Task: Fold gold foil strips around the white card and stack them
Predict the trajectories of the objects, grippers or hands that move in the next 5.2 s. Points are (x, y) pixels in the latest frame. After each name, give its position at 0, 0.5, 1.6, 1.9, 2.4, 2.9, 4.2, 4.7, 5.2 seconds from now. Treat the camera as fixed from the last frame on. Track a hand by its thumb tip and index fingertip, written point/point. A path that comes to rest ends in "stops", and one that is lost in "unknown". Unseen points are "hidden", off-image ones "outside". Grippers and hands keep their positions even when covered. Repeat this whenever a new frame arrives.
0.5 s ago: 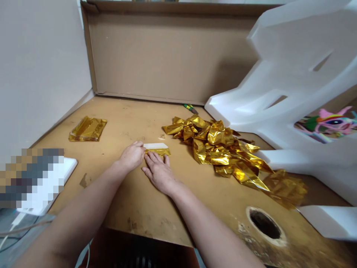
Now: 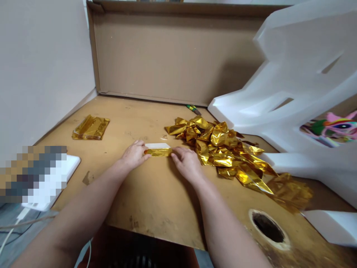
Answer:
gold foil sheet with white backing: (158, 150) (155, 155) (155, 155) (155, 156) (153, 155) stops
left hand: (148, 154)/(147, 153) (143, 158)/(144, 157) (156, 170)/(159, 161) (156, 171)/(159, 162) (154, 174)/(162, 159) (155, 175)/(159, 163) (143, 153)/(147, 154) (144, 156)/(147, 155) (145, 158)/(146, 156)
right hand: (171, 153)/(166, 150) (170, 163)/(164, 152) (170, 163)/(163, 160) (168, 159)/(163, 159) (164, 155)/(164, 156) (161, 155)/(164, 154) (160, 157)/(157, 157) stops

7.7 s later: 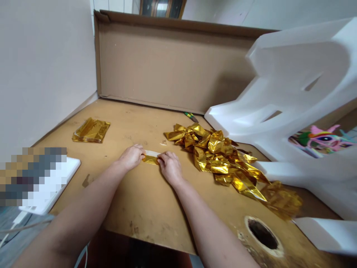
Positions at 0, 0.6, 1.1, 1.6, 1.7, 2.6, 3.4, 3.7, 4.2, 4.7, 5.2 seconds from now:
left hand: (144, 155)/(145, 159) (144, 158)/(145, 159) (144, 159)/(146, 157) (145, 157)/(146, 158) (144, 155)/(146, 158) (142, 154)/(143, 149) (141, 154)/(144, 154) (141, 154)/(143, 156) (146, 158)/(147, 159) (151, 161)/(153, 163) (150, 162)/(150, 163)
right hand: (159, 158)/(155, 158) (158, 161)/(154, 160) (155, 163)/(154, 160) (158, 157)/(156, 163) (158, 157)/(157, 161) (158, 157)/(157, 149) (157, 157)/(156, 157) stops

